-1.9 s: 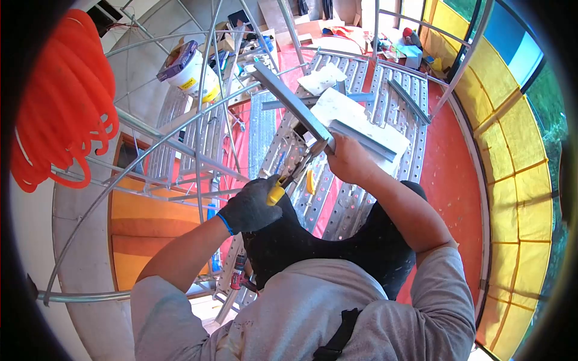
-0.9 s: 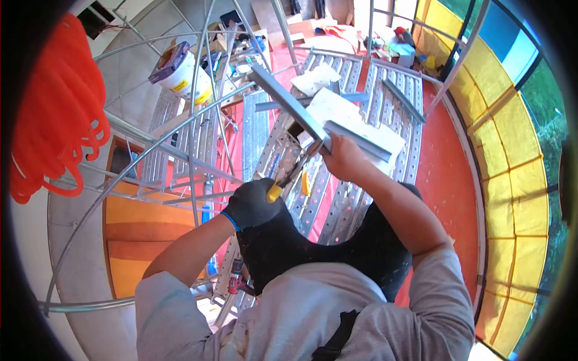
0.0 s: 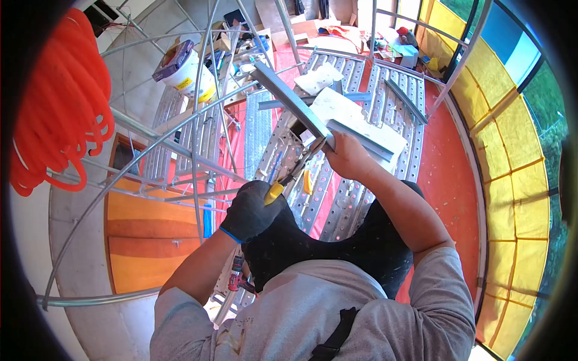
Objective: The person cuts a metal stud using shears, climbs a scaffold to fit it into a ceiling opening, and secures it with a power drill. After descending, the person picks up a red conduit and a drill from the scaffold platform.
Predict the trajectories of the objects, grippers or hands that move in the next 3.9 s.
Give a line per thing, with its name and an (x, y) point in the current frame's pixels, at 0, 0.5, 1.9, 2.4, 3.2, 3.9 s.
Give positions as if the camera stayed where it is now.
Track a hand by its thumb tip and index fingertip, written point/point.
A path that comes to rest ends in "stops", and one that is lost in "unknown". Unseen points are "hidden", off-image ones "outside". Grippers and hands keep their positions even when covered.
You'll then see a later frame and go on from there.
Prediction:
yellow-handled metal shears: (293, 171) (292, 175) (293, 178) (293, 181) (285, 118) (302, 118)
gray metal stud: (294, 105) (289, 113) (288, 107) (297, 99) (333, 92) (323, 140)
left hand: (283, 202)/(270, 190) (282, 215)/(272, 194) (284, 216)/(276, 191) (291, 225)/(283, 209) (311, 156)/(297, 141) (294, 146)/(291, 132)
right hand: (325, 146)/(331, 145) (327, 153)/(330, 146) (320, 149)/(324, 145) (311, 157)/(313, 156) (318, 133)/(310, 129) (355, 137)/(348, 108)

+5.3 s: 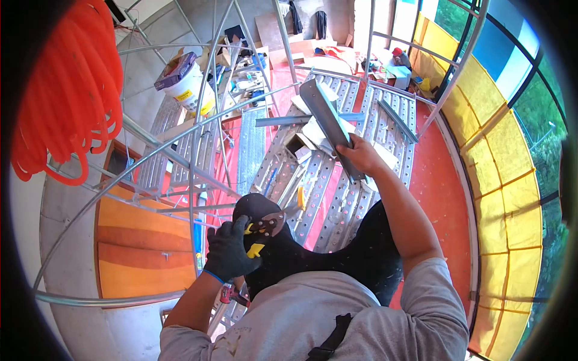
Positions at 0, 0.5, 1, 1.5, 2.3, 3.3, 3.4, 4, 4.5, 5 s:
yellow-handled metal shears: (260, 231) (294, 156) (321, 166) (317, 168) (291, 176) (289, 174) stops
gray metal stud: (331, 128) (337, 132) (349, 144) (345, 147) (322, 151) (317, 149) (315, 148) (314, 144) (317, 142) (314, 147)
left hand: (257, 259)/(243, 219) (288, 193)/(289, 168) (312, 198)/(315, 176) (311, 197)/(313, 182) (283, 214)/(279, 195) (283, 211)/(276, 192) (283, 215)/(275, 194) (284, 208)/(273, 197) (284, 211)/(274, 193) (282, 212)/(273, 193)
right hand: (338, 146)/(341, 142) (342, 142)/(346, 138) (355, 151)/(364, 149) (351, 155)/(361, 151) (330, 160)/(338, 163) (323, 158)/(331, 161) (324, 156)/(333, 157) (327, 154)/(334, 154) (331, 154)/(332, 147) (330, 159)/(332, 155)

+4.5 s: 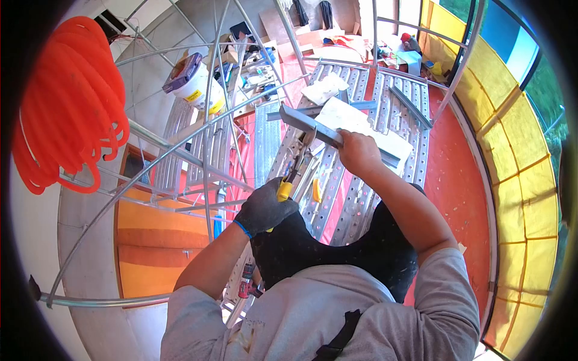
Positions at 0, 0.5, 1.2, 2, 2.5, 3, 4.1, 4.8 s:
yellow-handled metal shears: (295, 168) (294, 170) (292, 169) (291, 177) (290, 175) (281, 184) (250, 157) (263, 125)
gray metal stud: (325, 134) (322, 138) (321, 135) (321, 140) (319, 139) (313, 144) (332, 128) (306, 162)
left hand: (295, 205)/(284, 187) (292, 207)/(283, 188) (289, 205)/(282, 189) (288, 211)/(281, 188) (286, 208)/(279, 193) (276, 215)/(269, 176) (264, 185)/(261, 182) (278, 158)/(264, 150)
right hand: (341, 145)/(342, 138) (340, 150)/(342, 146) (340, 147)/(337, 135) (334, 155)/(328, 138) (331, 153)/(326, 134) (319, 169)/(322, 146) (336, 146)/(343, 127) (313, 171)/(331, 163)

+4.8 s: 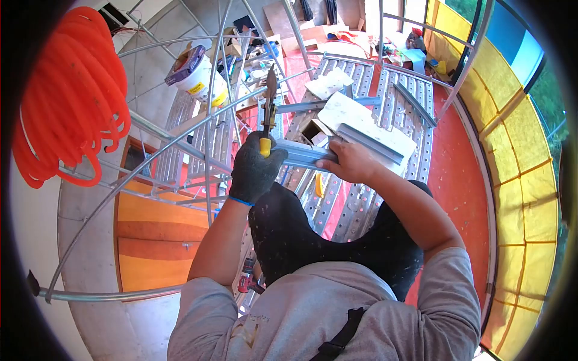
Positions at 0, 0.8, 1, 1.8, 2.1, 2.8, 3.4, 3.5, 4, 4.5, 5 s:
yellow-handled metal shears: (268, 117) (307, 122) (259, 117) (254, 194) (263, 210) (306, 187) (291, 189) (285, 189) (285, 187) stops
gray metal stud: (312, 156) (333, 140) (345, 131) (342, 124) (343, 124) (343, 129) (331, 136) (323, 137) stops
left hand: (283, 152)/(269, 143) (309, 144)/(300, 139) (271, 141)/(259, 136) (264, 227)/(248, 191) (272, 244)/(253, 208) (308, 226)/(309, 182) (296, 227)/(292, 185) (291, 227)/(287, 187) (286, 223)/(286, 190) (287, 210)/(286, 184) (295, 216)/(286, 188)
right hand: (318, 166)/(336, 158) (331, 151)/(349, 153) (341, 141)/(352, 136) (346, 138)/(348, 111) (342, 139)/(347, 110) (345, 141)/(344, 111) (332, 144)/(333, 116) (325, 146)/(326, 119) (323, 149)/(327, 125) (327, 145)/(329, 120) (329, 152)/(330, 124)

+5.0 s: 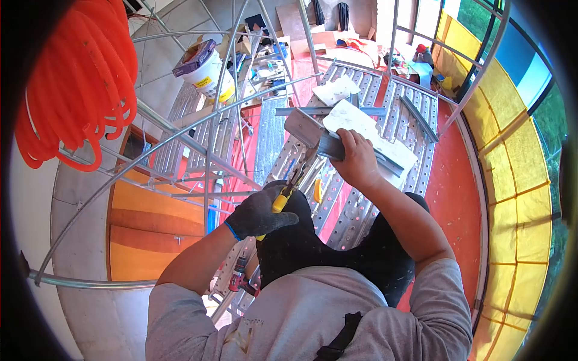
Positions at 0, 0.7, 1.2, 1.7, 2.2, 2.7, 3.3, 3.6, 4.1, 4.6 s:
gray metal stud: (331, 147) (332, 146) (329, 148) (328, 151) (323, 159) (327, 156) (337, 148) (333, 153) stops
left hand: (296, 221)/(289, 192) (289, 204)/(288, 187) (286, 204)/(280, 186) (280, 217)/(267, 211) (283, 227)/(277, 196) (290, 216)/(284, 192) (296, 207)/(280, 195) (299, 215)/(285, 196) (293, 226)/(283, 200) (286, 232)/(285, 194)
right hand: (334, 159)/(339, 132) (336, 157)/(339, 132) (333, 160)/(336, 135) (332, 164)/(336, 138) (326, 170)/(328, 146) (331, 168)/(334, 143) (338, 160)/(344, 134) (336, 165)/(342, 139) (331, 168)/(336, 143) (337, 168)/(339, 141)

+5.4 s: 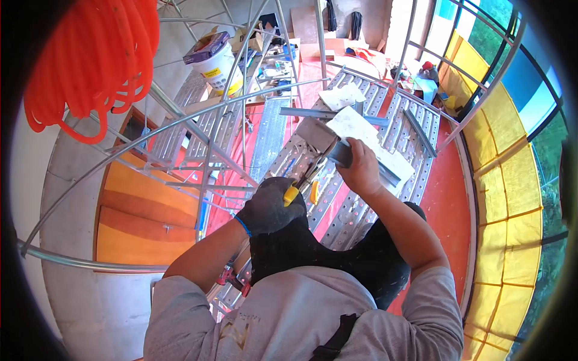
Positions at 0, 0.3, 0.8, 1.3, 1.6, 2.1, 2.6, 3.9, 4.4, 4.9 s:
yellow-handled metal shears: (303, 180) (315, 166) (312, 160) (288, 120) (249, 145) (240, 184) hidden (291, 172) (291, 172) hidden
gray metal stud: (341, 153) (355, 144) (348, 140) (372, 135) (373, 151) (370, 155) (374, 164) (344, 150) (340, 160) outside
short metal stud offcut: (316, 134) (331, 124) (333, 154) (334, 181) (334, 181) (334, 181) (334, 181) (334, 181) (334, 181) hidden
left hand: (299, 208)/(296, 180) (307, 195)/(303, 170) (304, 183)/(299, 173) (294, 153)/(287, 148) (258, 172)/(251, 164) (248, 201)/(245, 200) (276, 204)/(266, 198) (296, 168)/(280, 158) (331, 152)/(323, 148) outside
right hand: (340, 164)/(347, 140) (353, 152)/(362, 130) (343, 150)/(354, 129) (357, 143)/(378, 127) (375, 136)/(368, 123) (375, 131)/(364, 129) (376, 136)/(365, 143) (339, 151)/(342, 153) (340, 144)/(338, 150) outside

